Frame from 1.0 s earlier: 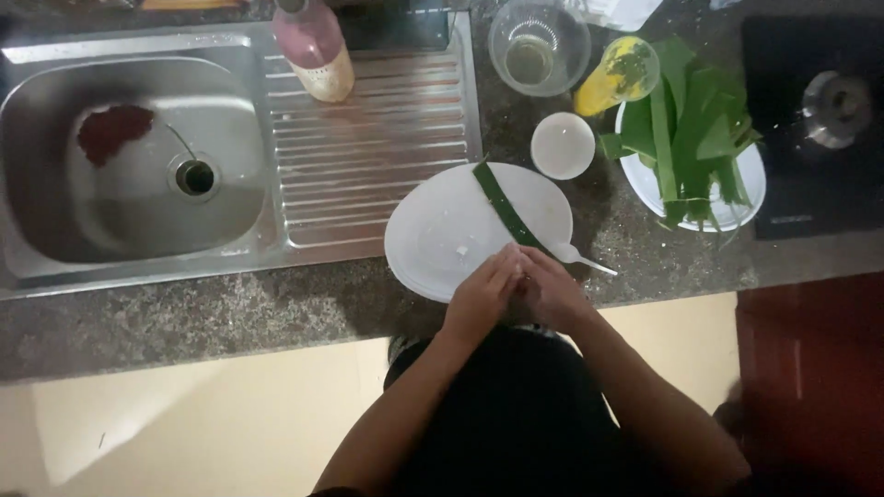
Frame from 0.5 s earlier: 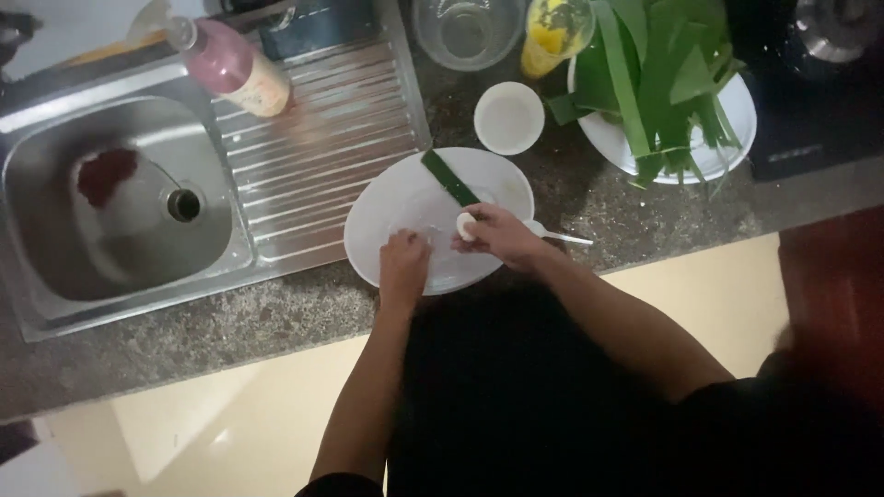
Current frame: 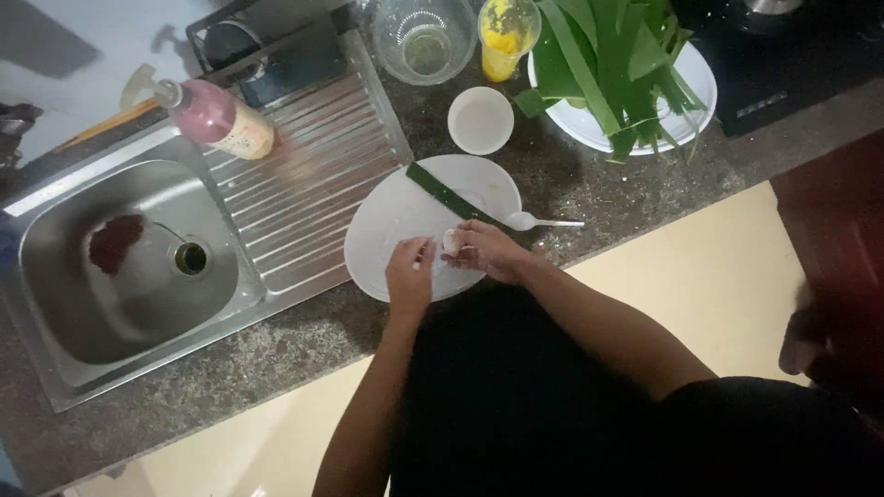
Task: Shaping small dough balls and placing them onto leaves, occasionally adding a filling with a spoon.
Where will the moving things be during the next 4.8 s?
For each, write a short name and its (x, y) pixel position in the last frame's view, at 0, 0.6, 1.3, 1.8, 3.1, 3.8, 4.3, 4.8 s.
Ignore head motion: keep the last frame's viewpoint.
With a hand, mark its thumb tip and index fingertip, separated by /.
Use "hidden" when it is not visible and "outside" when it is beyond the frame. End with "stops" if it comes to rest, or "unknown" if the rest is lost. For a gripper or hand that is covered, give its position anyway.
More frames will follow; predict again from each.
white dough ball: (452, 242) (414, 264) (428, 256) (428, 250) (431, 241) hidden hidden hidden
left hand: (431, 244)/(429, 243) (419, 267)/(411, 244) (426, 253)/(423, 235) (448, 263)/(422, 219) (438, 260)/(422, 227) (410, 250)/(427, 227) (446, 255)/(449, 215) (369, 229)/(402, 252)
right hand: (453, 236)/(452, 230) (414, 264)/(413, 250) (425, 247)/(420, 239) (419, 244)/(415, 242) (428, 208)/(415, 234) (383, 219)/(403, 240) (390, 262)/(396, 229) (426, 241)/(416, 218)

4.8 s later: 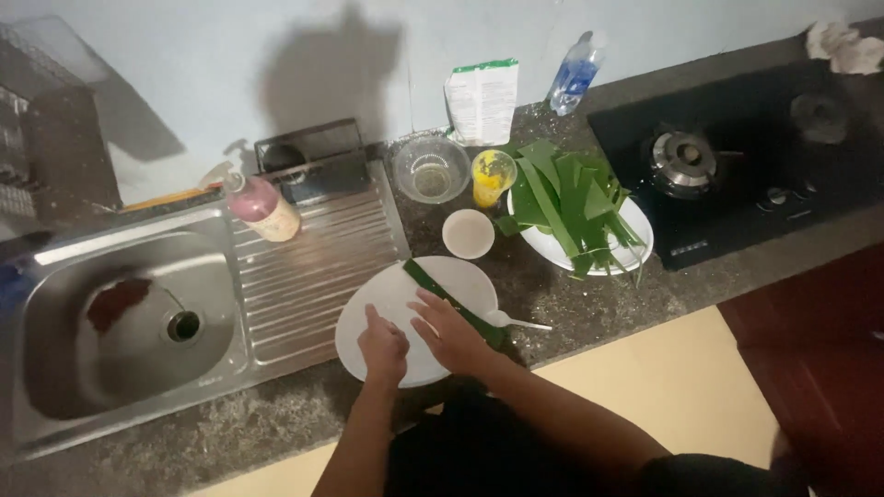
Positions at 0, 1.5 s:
white plastic spoon: (517, 322) (531, 299)
left hand: (364, 308)/(390, 331) (383, 305)/(399, 327)
right hand: (413, 320)/(407, 301) (486, 314)/(485, 308)

